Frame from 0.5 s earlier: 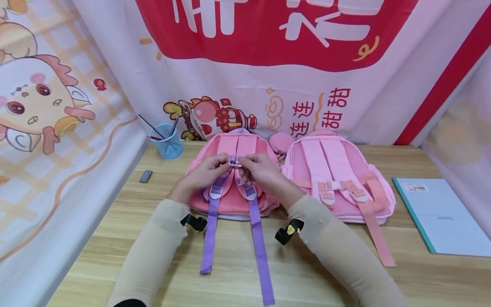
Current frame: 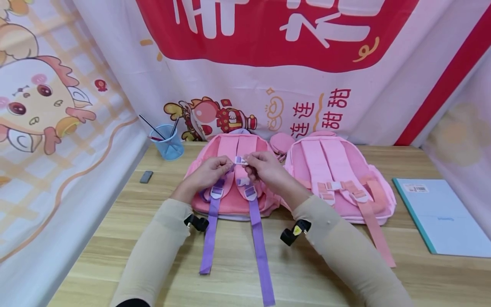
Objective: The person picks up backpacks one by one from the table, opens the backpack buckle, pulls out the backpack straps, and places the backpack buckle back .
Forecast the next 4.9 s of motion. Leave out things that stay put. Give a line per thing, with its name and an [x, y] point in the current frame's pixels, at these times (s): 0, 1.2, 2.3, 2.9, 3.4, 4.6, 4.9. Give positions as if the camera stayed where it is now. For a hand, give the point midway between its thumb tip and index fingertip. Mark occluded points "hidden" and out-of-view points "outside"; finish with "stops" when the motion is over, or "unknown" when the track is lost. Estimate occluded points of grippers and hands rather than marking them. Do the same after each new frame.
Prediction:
left hand: [228, 168] [232, 173] [233, 179] [240, 175] [263, 167] [320, 183] [325, 188]
right hand: [241, 161] [250, 163] [274, 182] [277, 178] [308, 172] [338, 185] [334, 186]

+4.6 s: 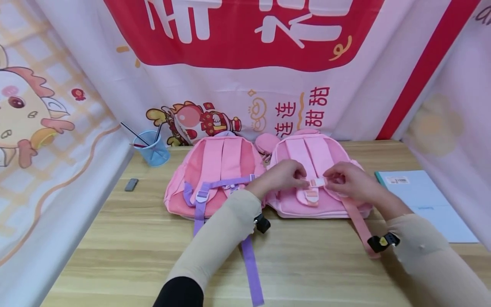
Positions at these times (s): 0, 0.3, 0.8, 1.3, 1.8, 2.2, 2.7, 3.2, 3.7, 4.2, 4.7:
left hand: [303, 181] [309, 186] [310, 185] [309, 185] [308, 184] [307, 182] [307, 181] [306, 180] [307, 178] [307, 172] [304, 165]
right hand: [320, 182] [317, 183] [317, 183] [316, 183] [314, 183] [316, 180] [322, 173] [330, 179] [321, 179] [313, 179] [311, 171]

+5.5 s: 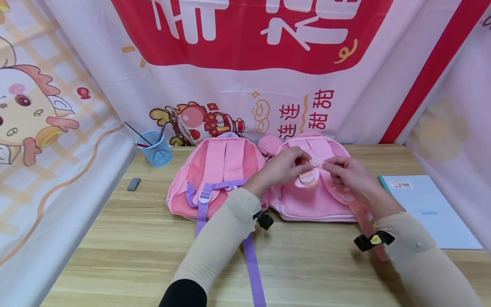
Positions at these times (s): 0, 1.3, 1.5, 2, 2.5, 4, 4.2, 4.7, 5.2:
left hand: [307, 164] [306, 165] [305, 166] [306, 166] [307, 165] [306, 169] [305, 170] [306, 172] [307, 176]
right hand: [318, 164] [308, 163] [309, 162] [309, 164] [318, 165] stops

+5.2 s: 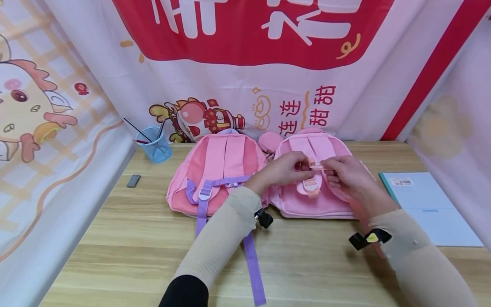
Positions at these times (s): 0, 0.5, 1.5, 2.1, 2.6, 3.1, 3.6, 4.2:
left hand: [308, 174] [308, 175] [313, 161] stops

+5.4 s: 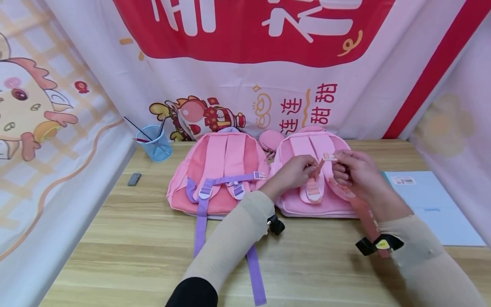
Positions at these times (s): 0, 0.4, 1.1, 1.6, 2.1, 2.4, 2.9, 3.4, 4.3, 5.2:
left hand: [313, 171] [319, 154] [323, 155] [322, 156] [322, 157] [323, 157] [324, 159] stops

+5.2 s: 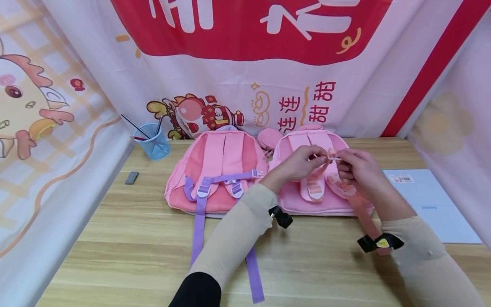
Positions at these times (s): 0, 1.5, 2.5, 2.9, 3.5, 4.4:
left hand: [323, 160] [325, 162] [320, 181] [319, 183] [318, 183] [317, 176]
right hand: [332, 154] [350, 149] [368, 167] [370, 176] [370, 185] [375, 182]

